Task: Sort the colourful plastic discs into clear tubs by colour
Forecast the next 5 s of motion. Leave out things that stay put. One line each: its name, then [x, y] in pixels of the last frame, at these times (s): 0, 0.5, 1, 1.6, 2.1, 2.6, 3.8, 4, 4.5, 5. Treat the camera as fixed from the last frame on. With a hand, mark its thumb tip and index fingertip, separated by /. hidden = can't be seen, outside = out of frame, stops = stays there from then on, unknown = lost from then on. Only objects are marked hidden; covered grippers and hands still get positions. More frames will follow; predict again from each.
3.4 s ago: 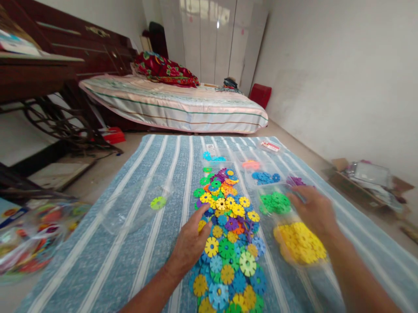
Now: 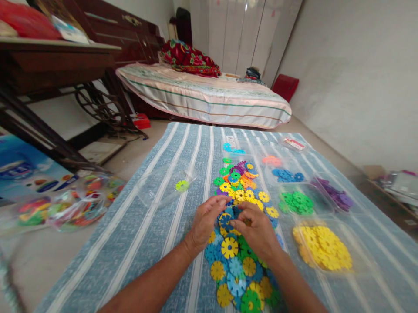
yellow plastic disc: [229, 248] [229, 248] [229, 248] [233, 251] [343, 242] hidden hidden hidden hidden hidden
yellow plastic disc: hidden hidden [205, 230] [207, 226] [215, 226] [237, 237] hidden hidden hidden hidden
orange plastic disc: hidden hidden hidden hidden hidden hidden hidden [247, 180] [244, 183] [268, 148]
left hand: [226, 201]/[230, 200] [227, 210]/[228, 204] [203, 230]/[203, 226] [204, 232]/[204, 231] [217, 230]/[213, 234] [239, 235]/[239, 248] [233, 221]/[231, 208] [232, 221]/[231, 209] stops
right hand: [233, 222]/[238, 229] [308, 216]/[310, 223] [239, 244]/[237, 241] [240, 248]/[240, 251] [328, 236]/[327, 232] [246, 246]/[241, 246] [260, 200]/[257, 202] [246, 185]/[249, 186] [243, 187]/[242, 191] [269, 142]/[269, 143]

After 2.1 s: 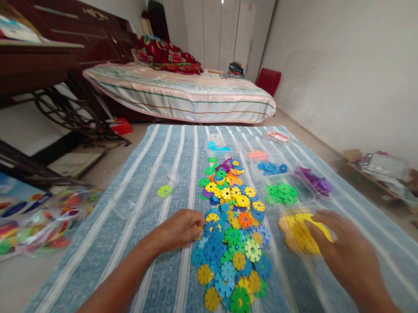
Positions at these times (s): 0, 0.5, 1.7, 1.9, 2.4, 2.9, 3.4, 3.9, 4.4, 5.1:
yellow plastic disc: [200, 230] [220, 240] hidden hidden hidden hidden hidden hidden hidden hidden
orange plastic disc: hidden hidden hidden [232, 179] [230, 182] [250, 144] hidden hidden hidden hidden
orange plastic disc: hidden hidden hidden hidden hidden hidden [229, 177] [240, 154] hidden hidden
left hand: [202, 235]/[198, 239] [222, 237]/[223, 251] [219, 223]/[217, 210] [218, 222]/[216, 211] [217, 221]/[216, 211] [216, 221]/[215, 212] [216, 222]/[216, 214] [215, 222]/[216, 214] [215, 223]/[215, 214] [216, 220]/[214, 210]
right hand: [308, 225]/[308, 221] [230, 247]/[226, 248] [244, 197]/[242, 200] [231, 184]/[235, 184] [228, 186]/[228, 190] [251, 138]/[251, 140] [227, 175]/[229, 169] [243, 151]/[242, 155] [221, 168]/[220, 166] [236, 158]/[238, 155]

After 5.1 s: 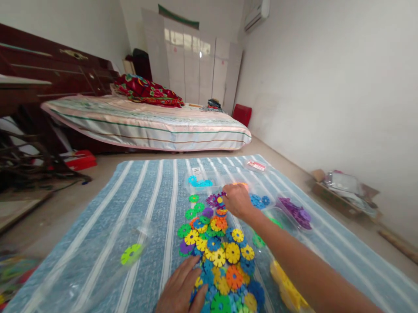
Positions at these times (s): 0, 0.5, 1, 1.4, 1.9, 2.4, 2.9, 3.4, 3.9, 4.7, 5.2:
clear tub of turquoise discs: [201, 182] [201, 182] [201, 182] [201, 182] [201, 182] [201, 182] [201, 182] [201, 182] [201, 182] [197, 185] [202, 195]
purple plastic disc: [222, 195] [289, 195] hidden hidden hidden hidden hidden hidden hidden hidden hidden
blue plastic disc: hidden hidden hidden hidden hidden hidden hidden [209, 214] [227, 199] hidden hidden
left hand: [204, 289]/[202, 273] [202, 288]/[201, 271] [189, 254]/[188, 242] [184, 233]/[182, 224] [187, 233]/[187, 224] [185, 233]/[186, 223] [186, 235]/[187, 224] stops
right hand: [223, 198]/[225, 194] [290, 194]/[286, 194] unknown

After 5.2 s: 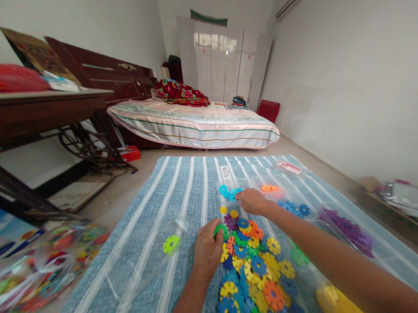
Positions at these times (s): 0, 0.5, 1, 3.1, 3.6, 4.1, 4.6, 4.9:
small yellow plastic disc: [223, 210] [223, 210] [223, 210] hidden [353, 283] hidden hidden hidden
yellow plastic disc: hidden hidden hidden hidden hidden hidden [274, 265] [314, 274]
left hand: [219, 230]/[221, 221] [219, 231]/[221, 221] [219, 230]/[221, 220] [219, 230]/[222, 223] [232, 234]/[232, 226] [236, 240]/[237, 232] [232, 244]/[236, 234] [228, 245]/[228, 233]
right hand: [242, 203]/[239, 202] [236, 217]/[234, 217] [237, 218]/[234, 215] unknown

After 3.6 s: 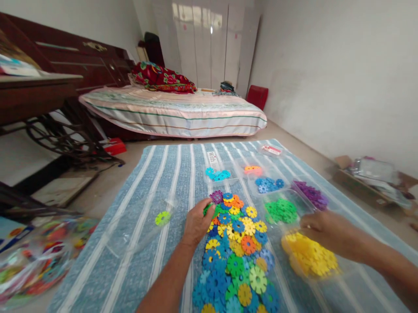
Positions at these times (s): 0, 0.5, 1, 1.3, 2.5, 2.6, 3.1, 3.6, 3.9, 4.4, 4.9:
yellow plastic disc: hidden hidden [248, 227] [275, 227] hidden hidden hidden hidden hidden hidden hidden
green plastic disc: hidden hidden hidden hidden [217, 213] [216, 213] [249, 212] hidden hidden hidden hidden
green plastic disc: hidden hidden hidden hidden [215, 227] [215, 227] [207, 227] [222, 226] [252, 216] hidden hidden
left hand: [214, 207]/[214, 201] [217, 212]/[219, 206] [213, 215]/[217, 207] [210, 215]/[210, 207] [215, 218]/[213, 213] [215, 218]/[212, 213] [212, 216]/[211, 212] [224, 217]/[222, 209] [216, 214]/[216, 210] [204, 217]/[205, 218] [210, 225]/[213, 220]
right hand: [302, 228]/[312, 241] [253, 229]/[248, 227] [252, 233]/[246, 231] [278, 236]/[271, 232] [229, 221]/[220, 214] [226, 223]/[218, 224] [253, 211]/[252, 214] [226, 232]/[226, 237] [256, 215]/[256, 221] [251, 236]/[249, 242] [252, 239]/[246, 235]

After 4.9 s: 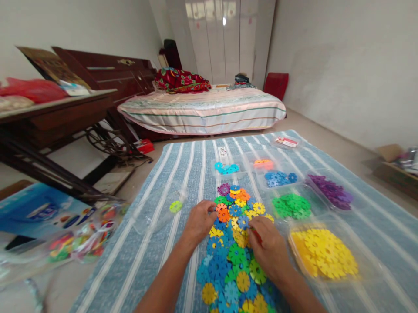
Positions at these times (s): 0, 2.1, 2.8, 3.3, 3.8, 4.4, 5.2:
yellow plastic disc: hidden [216, 233] [220, 236] [222, 238] [223, 237] [226, 237] [303, 250]
left hand: [214, 214]/[218, 210] [266, 223]/[273, 213] [217, 244]/[216, 242] [221, 241]/[217, 240] [217, 242]/[216, 237] [216, 242]/[215, 236] [214, 237]/[216, 234]
right hand: [253, 231]/[248, 226] [254, 226]/[248, 222] [253, 228]/[251, 221] [253, 228]/[251, 221] [234, 242]/[230, 242] [230, 243]/[230, 245] [288, 243]/[287, 237]

